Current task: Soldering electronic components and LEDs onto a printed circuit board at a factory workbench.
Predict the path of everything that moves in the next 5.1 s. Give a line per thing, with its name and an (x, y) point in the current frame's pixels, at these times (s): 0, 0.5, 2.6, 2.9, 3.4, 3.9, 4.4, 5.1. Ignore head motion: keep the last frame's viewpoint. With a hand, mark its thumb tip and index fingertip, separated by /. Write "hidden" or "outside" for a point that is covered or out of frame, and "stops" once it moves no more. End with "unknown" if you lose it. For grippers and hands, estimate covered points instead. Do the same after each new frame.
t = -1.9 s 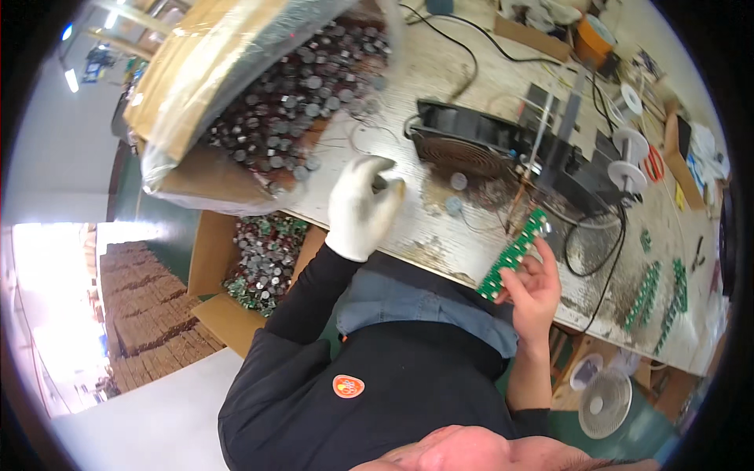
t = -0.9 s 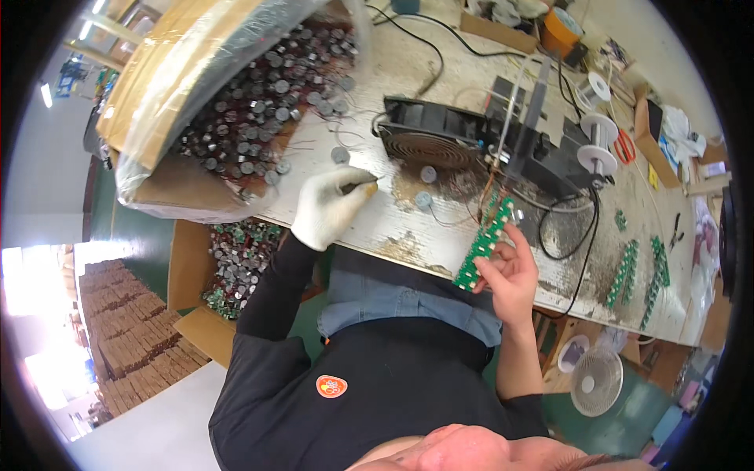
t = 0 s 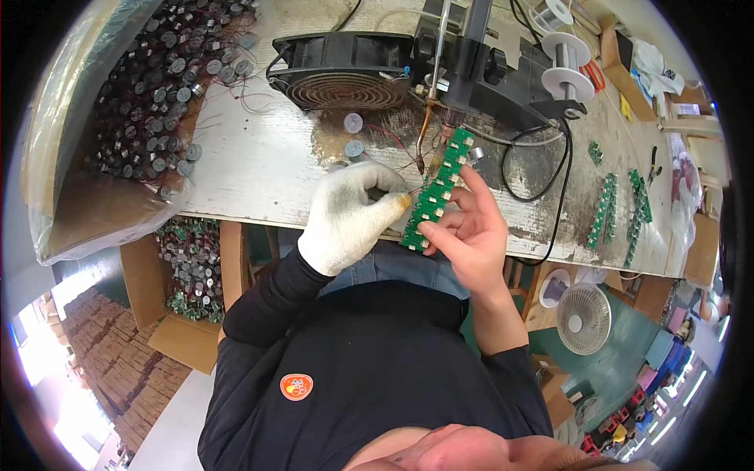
green circuit board strip: (438, 190) (440, 189) (437, 190) (448, 183) (451, 175) (456, 174) (446, 175) (451, 170)
round gray buzzer with wires: hidden hidden hidden hidden hidden (260, 85) (332, 178) hidden
left hand: (401, 200)/(400, 196) (408, 199)/(403, 196) (402, 196)/(403, 198) (374, 186)/(373, 175) (257, 116)/(258, 99) (271, 128)/(270, 118) (394, 199)/(390, 198) (412, 192)/(405, 195)
right hand: (427, 228)/(455, 163) (428, 225)/(461, 161) (425, 227)/(458, 166) (434, 216)/(468, 164) (445, 202)/(472, 156) (443, 204)/(471, 158) (433, 217)/(459, 161) (434, 216)/(462, 156)

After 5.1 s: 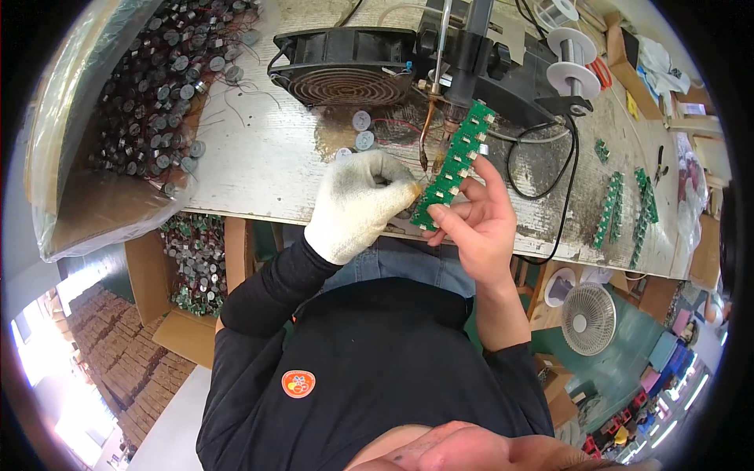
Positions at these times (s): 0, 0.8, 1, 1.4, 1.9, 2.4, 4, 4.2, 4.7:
left hand: (414, 188)/(408, 192) (413, 189)/(405, 189) (412, 189)/(407, 190) (410, 191)/(406, 193) (410, 189)/(405, 190) (410, 194)/(408, 199) (241, 83)/(234, 72) (252, 59)/(252, 44) (191, 50)/(207, 47)

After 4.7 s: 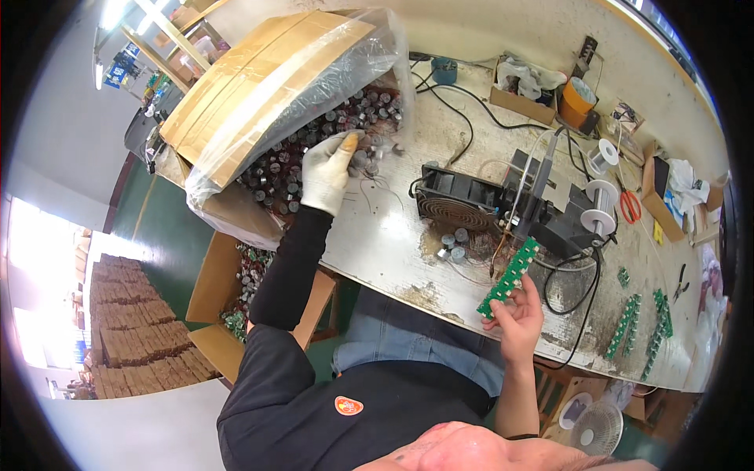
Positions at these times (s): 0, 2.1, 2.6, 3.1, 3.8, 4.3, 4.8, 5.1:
round gray buzzer with wires: (375, 153) hidden hidden hidden hidden (430, 261) stops
left hand: (355, 137)/(362, 139) (475, 282)/(475, 286) (472, 288)/(470, 290) (475, 288)/(469, 290) (470, 287)/(467, 289) (371, 191)/(366, 177) (369, 173)/(367, 167) (373, 176)/(368, 165)

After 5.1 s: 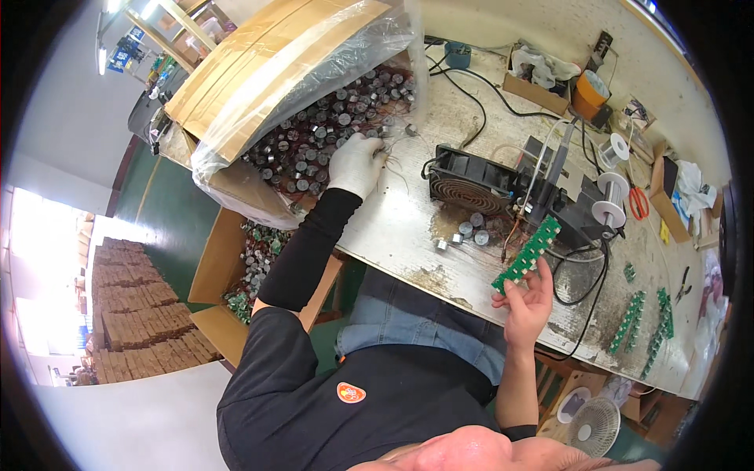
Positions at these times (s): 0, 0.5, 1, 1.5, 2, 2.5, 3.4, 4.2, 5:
round gray buzzer with wires: (411, 130) (412, 130) (410, 159) hidden hidden hidden hidden hidden hidden
left hand: (384, 157)/(379, 146) (402, 133)/(417, 126) (406, 146)/(405, 145) (403, 209)/(407, 208) (446, 253)/(446, 248) (478, 275)/(478, 277) (481, 263)/(488, 268) (482, 267)/(486, 272) (486, 271)/(485, 274)

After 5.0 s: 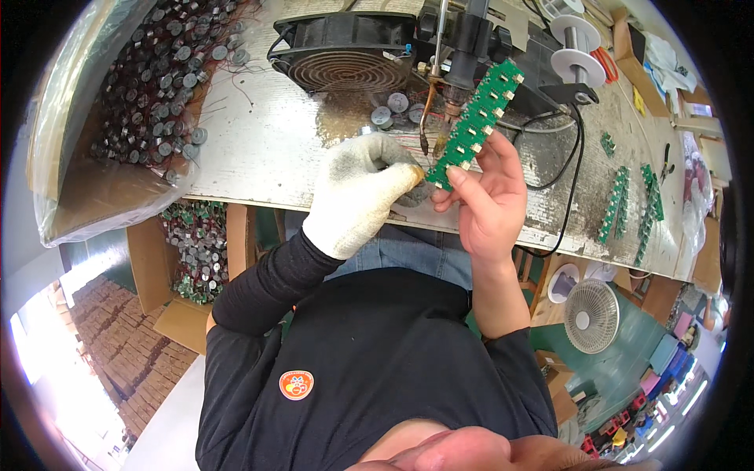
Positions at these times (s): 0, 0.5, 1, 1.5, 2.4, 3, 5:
green circuit board strip: (477, 125) (473, 133) (523, 237) (562, 215) (534, 147) (556, 149) (560, 181)
round gray buzzer with wires: (398, 102) (398, 102) (488, 160) hidden hidden hidden hidden
round gray buzzer with wires: (417, 113) (417, 113) (513, 193) hidden hidden hidden hidden
round gray buzzer with wires: (382, 117) (382, 117) (467, 185) hidden hidden hidden hidden
left hand: (410, 170)/(411, 172) (411, 178)/(407, 180) (470, 242)/(489, 209) (578, 242)/(578, 224) (543, 167)/(553, 157) (559, 166)/(567, 156) (555, 168)/(562, 159)
right hand: (455, 172)/(478, 126) (451, 181)/(473, 134) (499, 285)/(526, 239) (604, 221)/(605, 211) (576, 158)/(566, 155) (581, 155)/(568, 144) (555, 202)/(581, 170)

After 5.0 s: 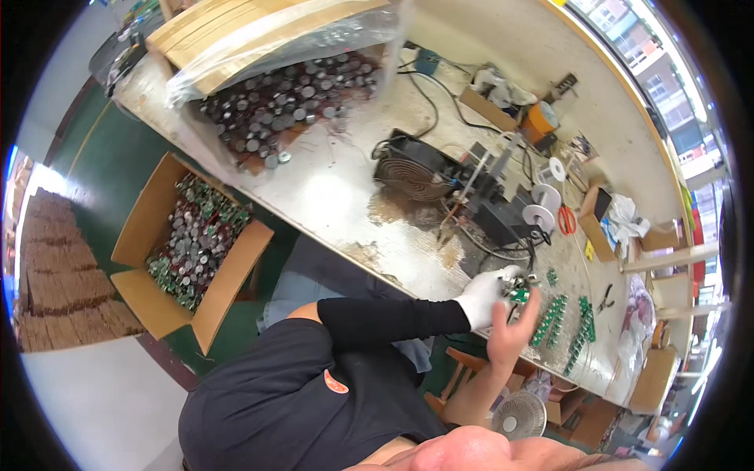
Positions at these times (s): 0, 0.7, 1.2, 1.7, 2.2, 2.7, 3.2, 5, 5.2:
green circuit board strip: (516, 293) (156, 228) hidden hidden hidden hidden hidden hidden hidden
green circuit board strip: (545, 323) (545, 323) (545, 323) (545, 323) (545, 323) (552, 320) (555, 320) (520, 320) (523, 321)
bunch of gray wired buzzers: hidden hidden hidden hidden (338, 83) (340, 80) (324, 155) (346, 143) (346, 143)
left hand: (515, 285)/(521, 280) (172, 220)/(177, 223) (305, 233)/(296, 219) (349, 148)/(344, 135) (356, 138)/(350, 128) (371, 103)/(355, 89) (344, 156)/(336, 144) (313, 221)/(315, 214) (327, 207)/(327, 199)
right hand: (510, 305)/(532, 287) (493, 298)/(488, 291) (499, 310)/(495, 309) (527, 356)/(527, 354) (553, 334)/(575, 337) (543, 330)/(563, 332) (549, 330)/(558, 334) (521, 334)/(531, 331) (523, 337)/(537, 331)

